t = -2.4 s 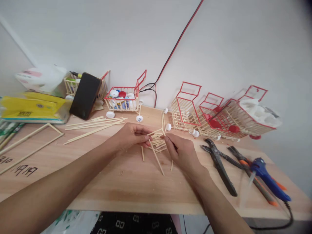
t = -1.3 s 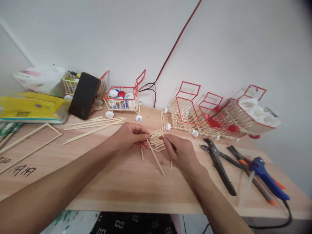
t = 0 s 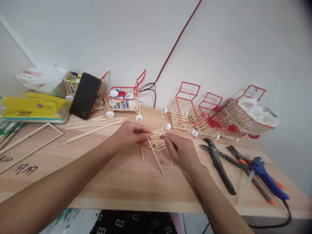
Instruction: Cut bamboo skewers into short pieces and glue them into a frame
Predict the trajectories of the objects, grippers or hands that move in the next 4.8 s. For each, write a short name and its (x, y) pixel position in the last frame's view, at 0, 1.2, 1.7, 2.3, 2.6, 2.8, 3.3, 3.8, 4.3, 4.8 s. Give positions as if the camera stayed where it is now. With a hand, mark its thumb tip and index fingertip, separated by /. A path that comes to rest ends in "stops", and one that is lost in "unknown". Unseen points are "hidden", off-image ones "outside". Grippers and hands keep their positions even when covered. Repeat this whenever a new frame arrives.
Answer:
right hand: (165, 140)/(162, 141) (161, 141)/(159, 144) (160, 142)/(158, 145) (160, 143)/(158, 147) (160, 142)/(158, 146) (160, 143)/(158, 147) (160, 143)/(158, 146) (159, 143)/(157, 143) (160, 142)/(159, 145) (161, 142)/(160, 147)

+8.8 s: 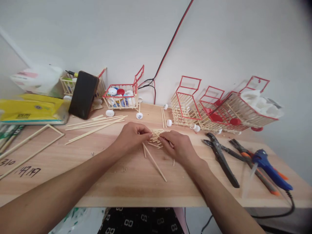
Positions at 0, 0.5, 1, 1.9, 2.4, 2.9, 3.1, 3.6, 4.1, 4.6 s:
left hand: (150, 136)/(151, 138) (151, 135)/(153, 137) (151, 135)/(154, 132) (151, 134)/(150, 125) (147, 127)/(149, 128) (147, 137)/(150, 139) (147, 136)/(149, 139) (147, 135)/(151, 138) stops

